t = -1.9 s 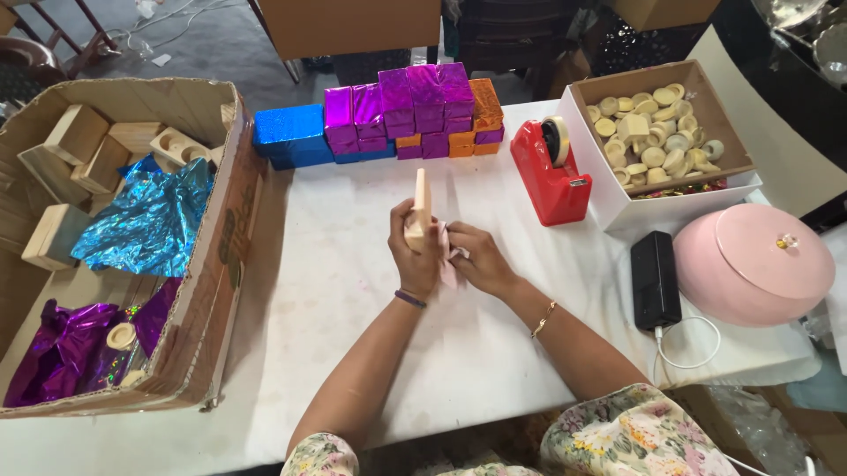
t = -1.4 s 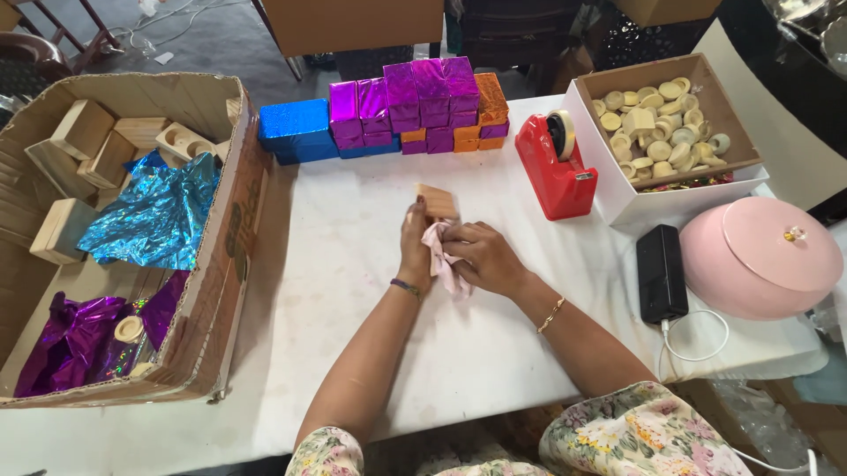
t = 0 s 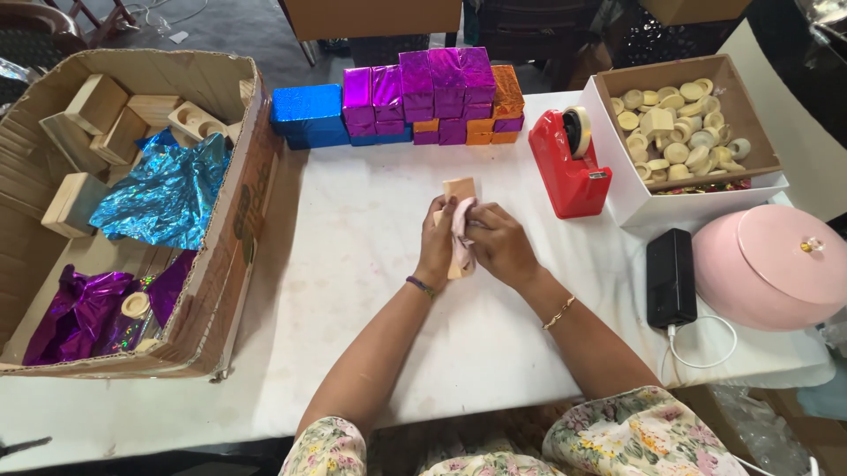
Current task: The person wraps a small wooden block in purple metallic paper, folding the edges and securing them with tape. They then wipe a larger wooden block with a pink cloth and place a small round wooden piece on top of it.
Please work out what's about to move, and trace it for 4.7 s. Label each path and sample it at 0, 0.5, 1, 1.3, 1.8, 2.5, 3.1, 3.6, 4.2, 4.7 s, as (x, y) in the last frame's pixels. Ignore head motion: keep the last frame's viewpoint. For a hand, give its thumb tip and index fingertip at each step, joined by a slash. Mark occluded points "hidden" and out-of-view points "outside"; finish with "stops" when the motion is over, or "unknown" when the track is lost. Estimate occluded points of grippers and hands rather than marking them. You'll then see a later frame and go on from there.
wooden box with swivel lid: (458, 225) (463, 207) (477, 202) (458, 229) (462, 230) (454, 227) (460, 205) (460, 208) (451, 213) (478, 201)
pink cloth: (463, 227) (483, 233) (496, 228) (470, 229) (464, 216) (465, 224) (484, 230) (483, 228) (465, 223) (464, 222)
left hand: (448, 197)/(457, 194) (484, 219)/(458, 184) (489, 216)/(469, 180) (468, 208)/(461, 190) (444, 201)/(457, 195) (446, 198)/(451, 196) (476, 214)/(454, 183) (477, 206)/(471, 204) (452, 193)/(462, 197) (488, 216)/(468, 202)
right hand: (473, 236)/(462, 230) (472, 231)/(465, 230) (483, 230)/(470, 218) (470, 231)/(472, 222) (467, 231)/(466, 216) (469, 236)/(468, 222) (470, 231)/(467, 235) (472, 229)/(468, 229) (470, 232)/(461, 217) (477, 228)/(472, 212)

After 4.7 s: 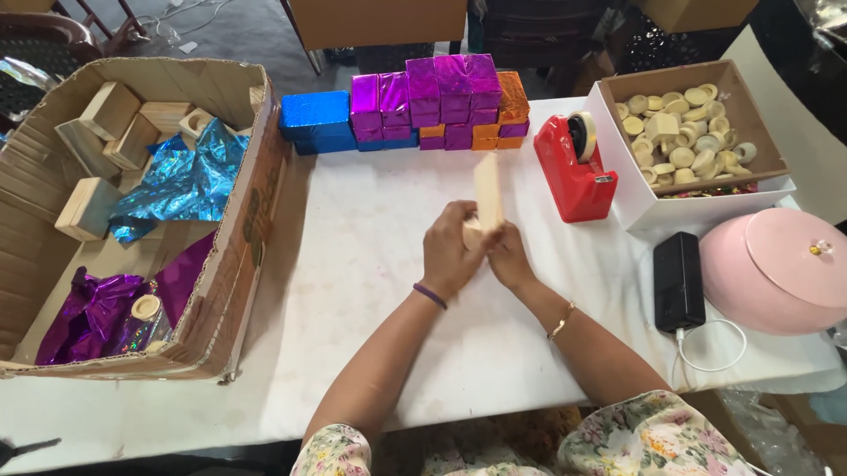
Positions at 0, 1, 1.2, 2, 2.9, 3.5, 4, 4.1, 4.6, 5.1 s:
wooden box with swivel lid: (484, 208) (431, 203) (424, 201) (437, 213) (461, 229) (468, 233) (504, 218) (482, 212) (511, 222) (478, 217)
pink cloth: (470, 229) (468, 226) (438, 245) (454, 254) (472, 248) (482, 248) (497, 239) (500, 237) (497, 236) (493, 235)
left hand: (494, 223)/(474, 209) (420, 189)/(443, 190) (403, 185)/(432, 187) (421, 189)/(446, 195) (454, 200)/(472, 212) (479, 209)/(477, 220) (511, 243)/(489, 211) (501, 229)/(484, 212) (517, 250)/(492, 217) (491, 214)/(485, 217)
right hand: (483, 235)/(478, 219) (478, 229)/(479, 213) (451, 262)/(444, 239) (465, 263)/(450, 256) (483, 242)/(471, 229) (492, 249)/(477, 234) (497, 234)/(491, 216) (489, 239)/(485, 224) (496, 244)/(488, 222) (487, 239)/(481, 231)

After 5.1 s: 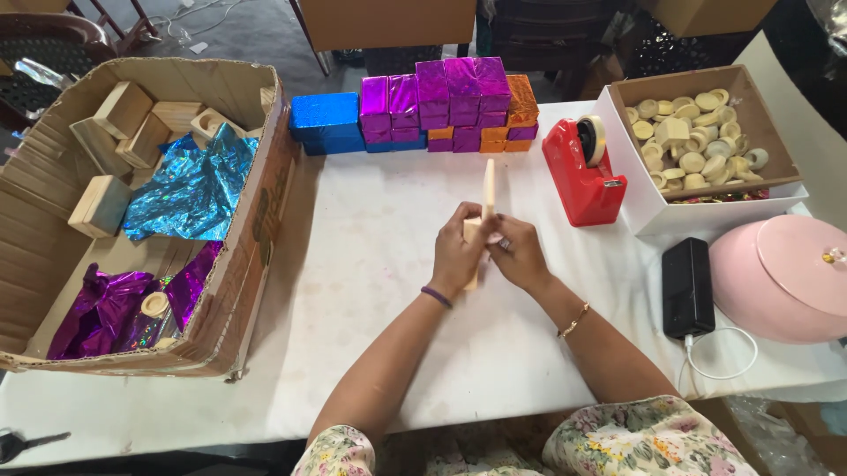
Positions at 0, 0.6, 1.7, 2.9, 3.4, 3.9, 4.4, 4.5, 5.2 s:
wooden box with swivel lid: (480, 219) (457, 221) (434, 213) (469, 212) (461, 210) (471, 219) (488, 233) (483, 234) (481, 245)
pink cloth: (495, 238) (456, 246) (448, 258) (473, 236) (485, 221) (499, 217) (510, 215) (503, 213) (485, 226)
left hand: (494, 217)/(487, 219) (435, 198)/(459, 208) (406, 195)/(438, 198) (489, 233)/(491, 203) (490, 235)/(486, 220) (502, 251)/(487, 196) (470, 234)/(494, 199) (487, 238)/(490, 205) (499, 251)/(493, 226)
right hand: (490, 242)/(483, 233) (473, 245)/(467, 230) (453, 263)/(449, 253) (482, 231)/(481, 219) (485, 225)/(487, 208) (484, 225)/(498, 193) (502, 222)/(504, 199) (496, 223)/(500, 201) (482, 241)/(481, 226)

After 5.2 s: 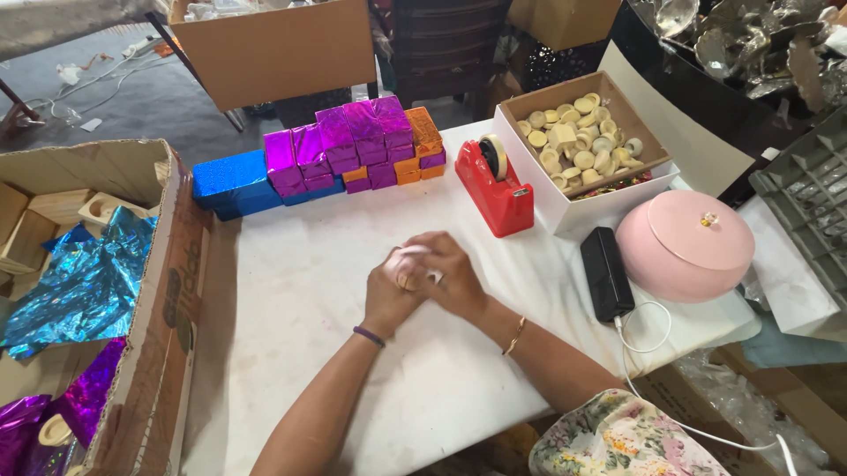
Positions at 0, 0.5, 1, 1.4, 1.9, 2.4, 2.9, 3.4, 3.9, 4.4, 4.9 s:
wooden box with swivel lid: (409, 276) (399, 270) (413, 268) (398, 268) (399, 267) (396, 274) (397, 272) (399, 278) (381, 248) (371, 246) (411, 258)
pink cloth: (406, 259) (399, 271) (422, 259) (405, 271) (397, 274) (395, 280) (395, 269) (400, 280) (392, 283) (392, 284) (431, 233)
left hand: (428, 278)/(416, 256) (420, 273)/(407, 253) (432, 281)/(416, 253) (418, 269)/(403, 241) (419, 277)/(415, 259) (418, 278)/(417, 261) (416, 276)/(412, 262) (418, 277)/(411, 258) (363, 243)/(369, 223) (354, 239)/(355, 219) (408, 254)/(386, 225)
right hand: (407, 274)/(403, 260) (403, 280)/(392, 260) (426, 264)/(408, 239) (416, 271)/(400, 246) (409, 271)/(390, 248) (406, 277)/(388, 256) (407, 276)/(395, 249) (414, 277)/(393, 257) (413, 283)/(383, 252) (400, 281)/(378, 251) (430, 238)/(424, 213)

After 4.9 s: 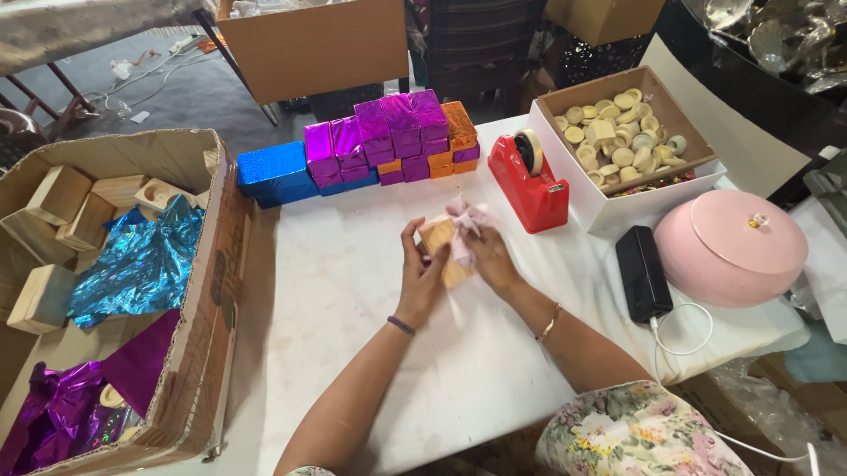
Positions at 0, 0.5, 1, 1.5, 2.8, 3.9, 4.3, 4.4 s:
pink cloth: (464, 227) (443, 257) (452, 231) (448, 225) (449, 235) (422, 250) (446, 232) (426, 253)
left hand: (442, 247)/(421, 218) (441, 263)/(430, 239) (450, 265)/(426, 242) (447, 268)/(428, 244) (447, 270)/(430, 248) (438, 271)/(429, 252) (448, 269)/(431, 247) (439, 271)/(430, 253)
right hand: (463, 232)/(458, 207) (454, 258)/(440, 239) (456, 243)/(446, 231) (446, 236)/(441, 226) (439, 246)/(443, 217) (425, 255)/(422, 236) (442, 237)/(441, 225) (426, 254)/(424, 239)

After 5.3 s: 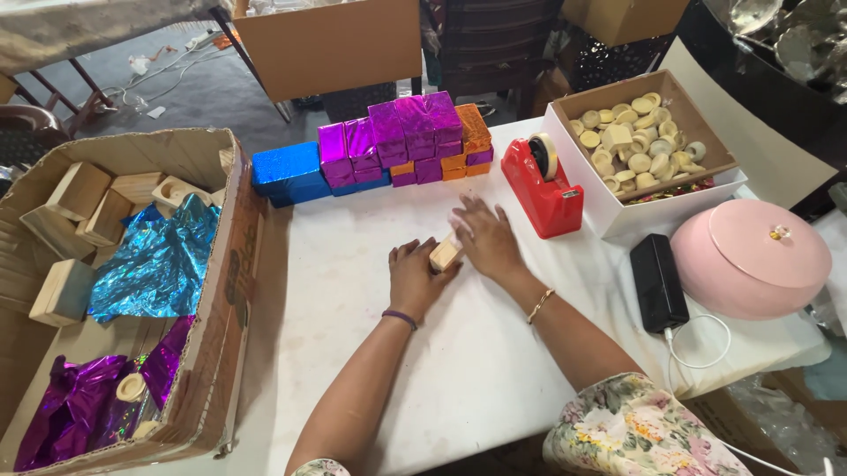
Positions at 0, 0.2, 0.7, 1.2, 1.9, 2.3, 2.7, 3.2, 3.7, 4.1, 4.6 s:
wooden box with swivel lid: (447, 251) (445, 251) (451, 252) (453, 239) (435, 258) (440, 255) (449, 253) (458, 259) (448, 261) (464, 244) (445, 260)
pink cloth: (458, 234) (429, 251) (460, 230) (476, 216) (442, 242) (450, 241) (468, 225) (467, 231) (445, 244) (425, 256) (441, 252)
left hand: (458, 268)/(436, 244) (448, 271)/(437, 253) (461, 259)/(448, 233) (459, 254)/(446, 226) (448, 261)/(443, 243) (450, 255)/(445, 240) (463, 259)/(451, 239) (466, 274)/(453, 255) (455, 275)/(447, 254) stops
right hand: (455, 228)/(451, 214) (431, 255)/(423, 239) (454, 231)/(451, 224) (472, 206)/(463, 203) (439, 247)/(437, 228) (445, 240)/(444, 228) (460, 224)/(459, 213) (460, 230)/(459, 222) (445, 249)/(439, 235) (430, 260)/(424, 245) (443, 248)/(439, 230)

